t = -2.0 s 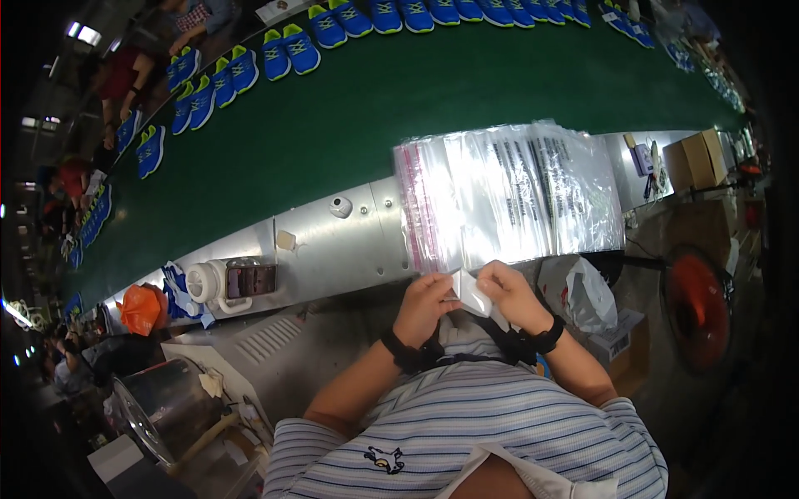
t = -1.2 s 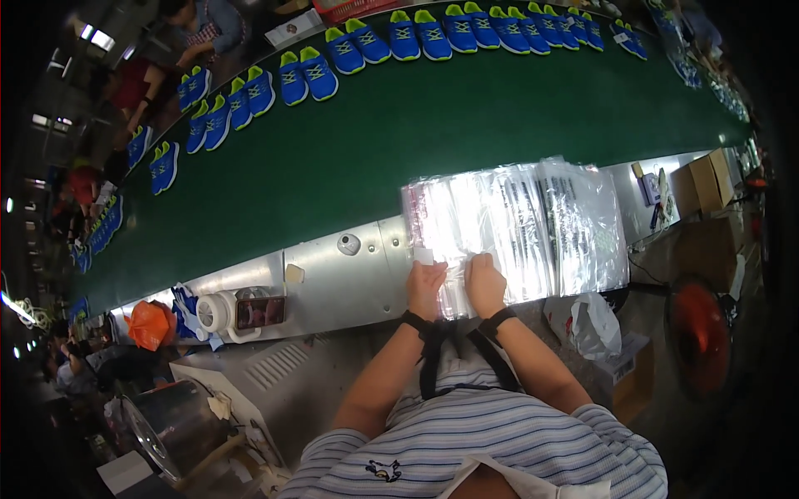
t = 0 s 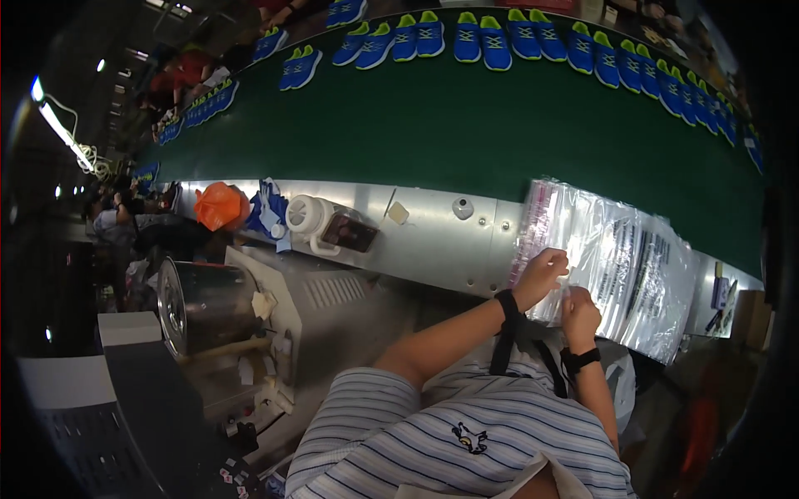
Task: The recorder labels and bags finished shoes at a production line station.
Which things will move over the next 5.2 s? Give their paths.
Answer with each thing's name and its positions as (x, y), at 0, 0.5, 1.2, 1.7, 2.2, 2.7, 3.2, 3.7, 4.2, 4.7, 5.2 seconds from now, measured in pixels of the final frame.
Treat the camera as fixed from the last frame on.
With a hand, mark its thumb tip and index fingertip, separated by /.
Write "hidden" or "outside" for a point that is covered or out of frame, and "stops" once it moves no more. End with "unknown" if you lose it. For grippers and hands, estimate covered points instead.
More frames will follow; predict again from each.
white label backing strip: hidden hidden (543, 349) (533, 331) (535, 340) (551, 330) hidden hidden hidden (589, 343) (592, 380)
small white label: hidden hidden hidden hidden hidden (529, 306) (531, 251) (563, 255) hidden hidden hidden
clear printed plastic bag: (578, 256) (659, 286) (657, 290) hidden hidden hidden hidden hidden hidden hidden hidden
clear printed plastic bag: hidden hidden (571, 255) (571, 255) (571, 255) (571, 255) (571, 255) (574, 251) (578, 253) (659, 281) (668, 298)
left hand: (561, 257)/(563, 258) (550, 276)/(550, 265) (538, 343)/(537, 340) (529, 333)/(528, 327) (536, 326)/(536, 334) (522, 294)/(530, 301) (521, 247)/(529, 258) (559, 248)/(572, 258) (567, 258)/(567, 277) (531, 262)/(531, 260) (577, 359)/(578, 361)
right hand: (568, 295)/(572, 288) (658, 361)/(660, 359) (560, 349)/(557, 346) (535, 333)/(538, 334) (541, 328)/(548, 332) (565, 330)/(569, 333) (544, 273)/(555, 272) (580, 284)/(579, 285) (553, 308)/(568, 288) (675, 333)/(663, 326) (613, 374)/(618, 361)

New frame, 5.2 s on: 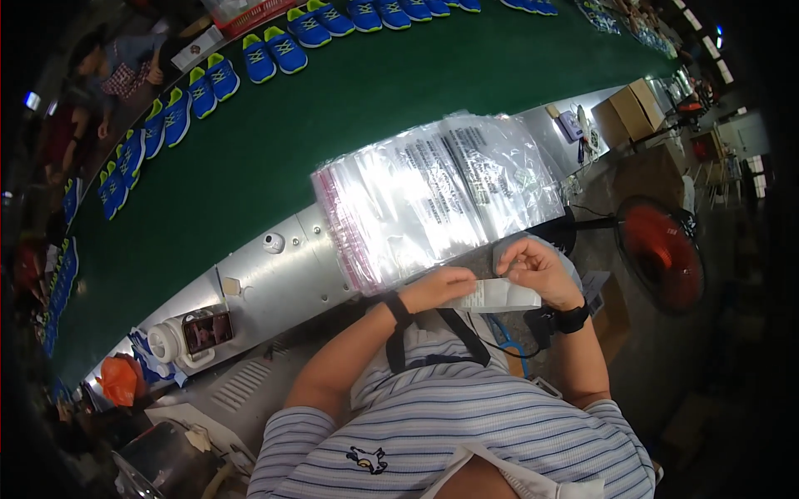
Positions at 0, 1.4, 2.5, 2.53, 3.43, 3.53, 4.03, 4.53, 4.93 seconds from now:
white label backing strip: (496, 296) (421, 295) hidden hidden hidden (482, 262) (487, 300) (436, 318) (429, 322)
small white label: hidden (380, 265) (400, 231) (403, 232) hidden hidden hidden hidden hidden
clear printed plastic bag: (399, 210) (399, 210) (396, 201) (395, 199) (495, 172) (509, 174) (507, 181) hidden hidden
left hand: (467, 288)/(472, 288) (368, 262)/(379, 268) (387, 221)/(399, 227) (392, 223)/(401, 228) (364, 248)/(367, 242) (363, 247)/(366, 241) (460, 297)/(463, 297) (425, 317)/(426, 310) (415, 321)/(412, 311)
right hand: (509, 277)/(503, 263) (438, 275)/(439, 272) (420, 231)/(421, 233) (421, 230)/(423, 230) (550, 195)/(537, 197) (561, 213)/(552, 215) (505, 285)/(500, 271) (443, 304)/(440, 305) (428, 308)/(425, 311)

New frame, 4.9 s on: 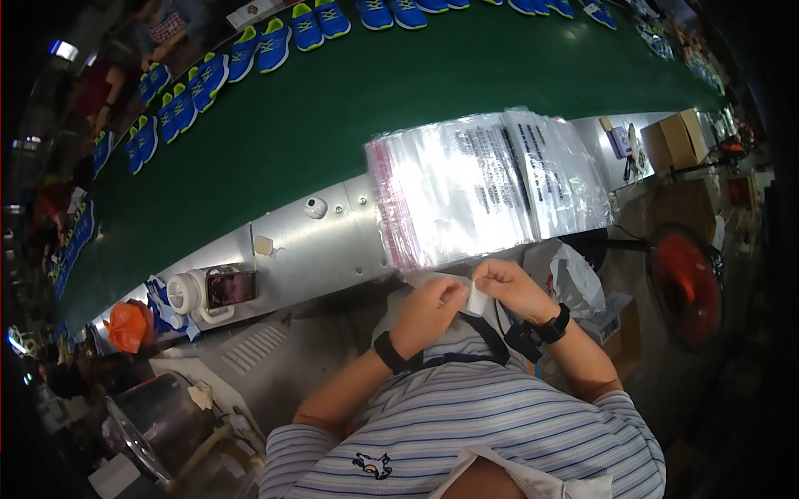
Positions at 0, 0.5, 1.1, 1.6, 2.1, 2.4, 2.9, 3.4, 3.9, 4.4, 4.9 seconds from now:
white label backing strip: (476, 299) (467, 299) (468, 294) hidden hidden hidden hidden hidden (531, 267) (495, 302) (460, 310)
small white label: hidden hidden hidden (409, 221) (391, 207) (411, 204) hidden hidden hidden hidden hidden
clear printed plastic bag: (449, 191) (449, 191) (449, 191) (449, 191) (449, 191) (444, 191) (442, 187) (477, 186) (566, 180) hidden hidden
left hand: (462, 296)/(460, 286) (455, 284)/(461, 284) (449, 273)/(457, 279) (392, 217)/(402, 223) (381, 210)/(398, 213) (394, 203)/(410, 210) (446, 205)/(454, 211) (405, 221)/(415, 215) (455, 235)/(462, 227) (478, 299)/(480, 296) (451, 306)/(455, 301)
right hand: (477, 284)/(474, 287) (466, 278)/(473, 276) (462, 272)/(470, 273) (494, 259)/(492, 258) (436, 221)/(442, 222) (451, 216)/(454, 219) (455, 230)/(459, 220) (544, 180)/(527, 187) (552, 256)/(552, 257) (515, 303)/(511, 294) (459, 297)/(460, 297)

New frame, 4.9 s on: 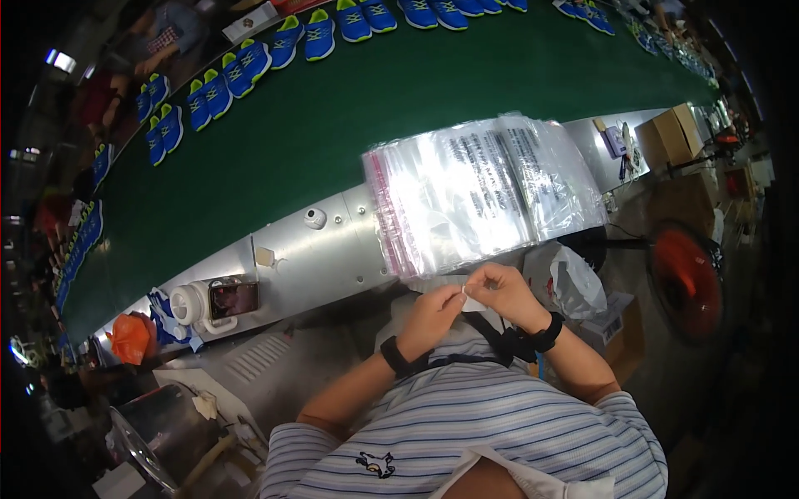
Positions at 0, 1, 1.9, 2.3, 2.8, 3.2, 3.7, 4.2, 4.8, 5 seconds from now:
white label backing strip: (472, 302) hidden hidden hidden (517, 271) (496, 306) (454, 311) (441, 311) hidden hidden
clear printed plastic bag: (447, 200) (447, 200) (424, 193) (441, 197) (552, 182) hidden hidden hidden hidden hidden
left hand: (463, 298)/(466, 295) (384, 221)/(393, 226) (427, 215)/(436, 216) (380, 219)/(393, 219) (432, 235)/(440, 230) (467, 295)/(470, 295) (434, 294)/(431, 286) (425, 297)/(434, 298) (378, 230)/(388, 232) (377, 229)/(387, 231)
right hand: (470, 288)/(471, 288) (421, 229)/(430, 225) (432, 237)/(438, 227) (475, 223)/(468, 221) (550, 263)/(551, 255) (517, 298)/(510, 283) (463, 303)/(460, 306) (437, 295)/(444, 298) (413, 234)/(426, 226) (422, 228)/(428, 227)

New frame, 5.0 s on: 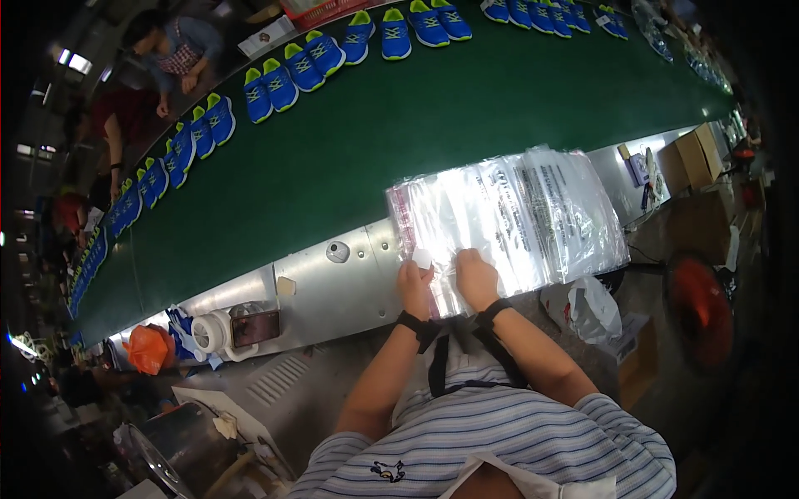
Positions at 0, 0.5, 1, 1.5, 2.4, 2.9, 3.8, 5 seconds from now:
white label backing strip: hidden hidden hidden (539, 345) (474, 360) (468, 347) hidden hidden
clear printed plastic bag: (469, 235) (465, 232) (509, 228) (585, 232) hidden hidden hidden hidden
left hand: (411, 262)/(421, 263) (464, 247)/(467, 246) (409, 267)/(420, 266) (521, 314)/(533, 305) (463, 353)/(466, 345) (444, 325)/(455, 329) (402, 262)/(412, 262) (389, 274)/(399, 272)
right hand: (457, 262)/(463, 261) (470, 270)/(472, 263) (572, 232)/(559, 232) (543, 329)/(543, 309) (469, 344)/(476, 343) (471, 334)/(473, 334) (430, 274)/(446, 266) (520, 248)/(512, 246)

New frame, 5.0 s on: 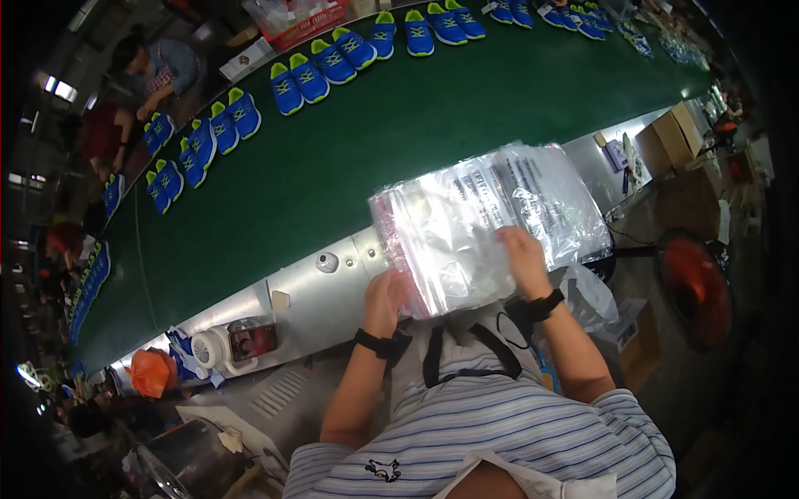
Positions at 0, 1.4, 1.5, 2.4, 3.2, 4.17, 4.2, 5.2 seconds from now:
clear printed plastic bag: (452, 243) (549, 221) hidden hidden hidden hidden hidden hidden
clear printed plastic bag: hidden (447, 244) (447, 244) (447, 244) (447, 231) (576, 201) (575, 199) (528, 205)
left hand: (385, 271)/(395, 271) (455, 342)/(453, 333) (453, 343)/(455, 335) (399, 273)/(407, 271) (460, 244)/(467, 249) (437, 229)/(446, 237) (432, 234)/(439, 239) (411, 251)/(417, 249)
right hand: (507, 234)/(500, 235) (470, 332)/(467, 332) (460, 336)/(460, 336) (432, 269)/(441, 265) (458, 273)/(461, 261) (545, 248)/(554, 226) (563, 234)/(574, 217) (557, 224)/(565, 216)

